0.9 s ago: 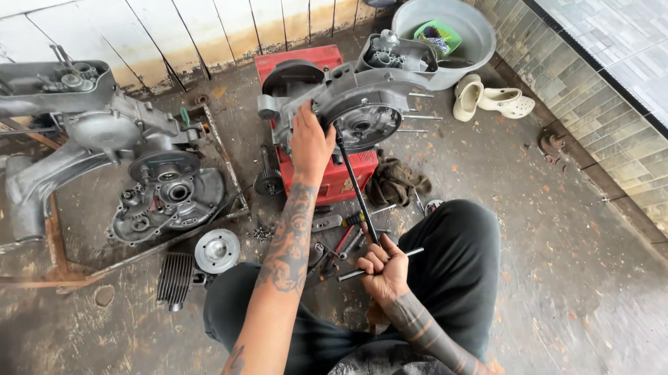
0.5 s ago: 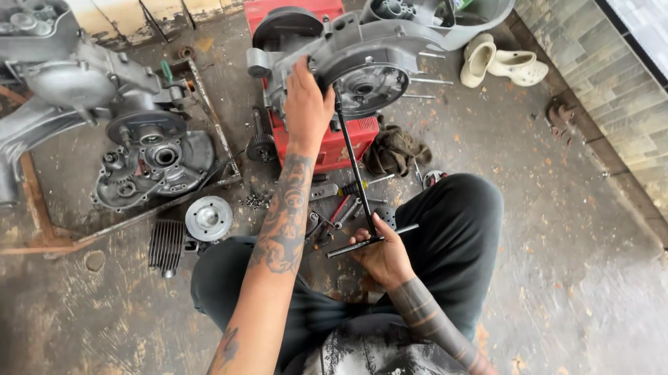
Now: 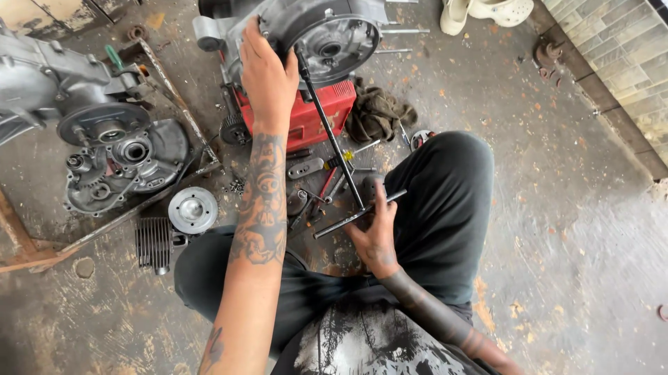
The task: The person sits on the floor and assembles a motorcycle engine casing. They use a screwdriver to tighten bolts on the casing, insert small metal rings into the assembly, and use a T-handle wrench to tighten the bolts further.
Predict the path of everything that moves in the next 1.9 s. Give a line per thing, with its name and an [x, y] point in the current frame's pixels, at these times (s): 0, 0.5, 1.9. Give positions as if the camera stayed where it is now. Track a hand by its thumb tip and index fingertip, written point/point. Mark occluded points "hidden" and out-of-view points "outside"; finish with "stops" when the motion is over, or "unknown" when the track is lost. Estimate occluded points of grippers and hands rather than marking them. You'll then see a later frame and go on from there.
black T-handle wrench: [337, 151] [335, 152] [353, 181]
right hand: [344, 224]/[383, 187] [350, 203]/[360, 177] [375, 176]/[371, 171]

